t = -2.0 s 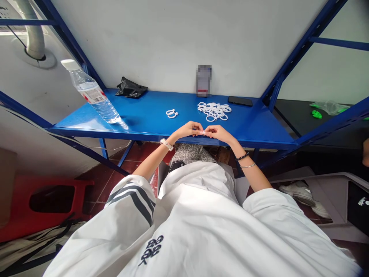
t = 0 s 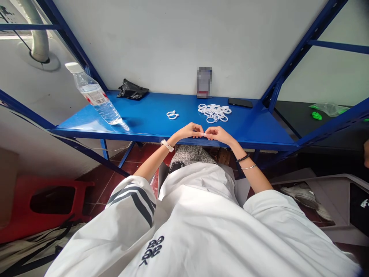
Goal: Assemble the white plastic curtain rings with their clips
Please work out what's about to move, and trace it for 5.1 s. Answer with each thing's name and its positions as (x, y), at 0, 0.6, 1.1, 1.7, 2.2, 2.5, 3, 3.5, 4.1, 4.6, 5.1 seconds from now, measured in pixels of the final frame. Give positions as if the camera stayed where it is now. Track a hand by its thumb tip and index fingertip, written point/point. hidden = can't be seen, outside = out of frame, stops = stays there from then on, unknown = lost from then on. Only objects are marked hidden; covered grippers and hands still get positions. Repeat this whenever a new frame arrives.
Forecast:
right hand: (204, 136)/(205, 137) (204, 134)/(206, 135) (204, 134)/(206, 135) (205, 133)/(201, 132) (204, 135)/(202, 128) (203, 138)/(202, 131) (203, 139)/(204, 132) stops

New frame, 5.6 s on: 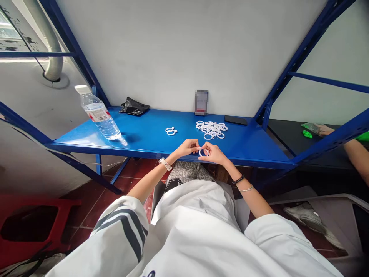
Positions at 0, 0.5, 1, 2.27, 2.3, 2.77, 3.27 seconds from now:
white plastic curtain ring with clip: (204, 152) (204, 150) (204, 147) (203, 143) stops
right hand: (198, 159)/(203, 151) (198, 155)/(203, 150) (201, 152)/(199, 141) (206, 143)/(203, 144) stops

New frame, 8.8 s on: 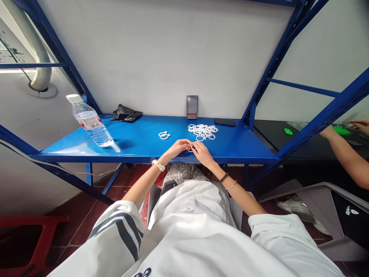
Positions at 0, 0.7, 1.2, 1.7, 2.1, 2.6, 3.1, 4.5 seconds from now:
right hand: (192, 148)/(189, 145) (195, 148)/(194, 147) (195, 147)/(196, 145) (194, 148)/(196, 146) (194, 149)/(197, 148) (194, 148)/(197, 146) (194, 148)/(194, 147) (193, 149)/(198, 149)

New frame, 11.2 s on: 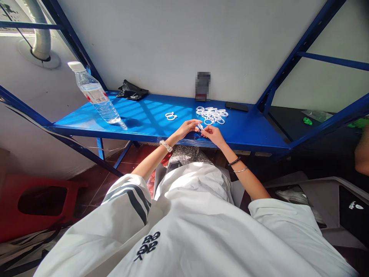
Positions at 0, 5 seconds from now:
left hand: (201, 121)/(203, 123) (189, 103)/(188, 83)

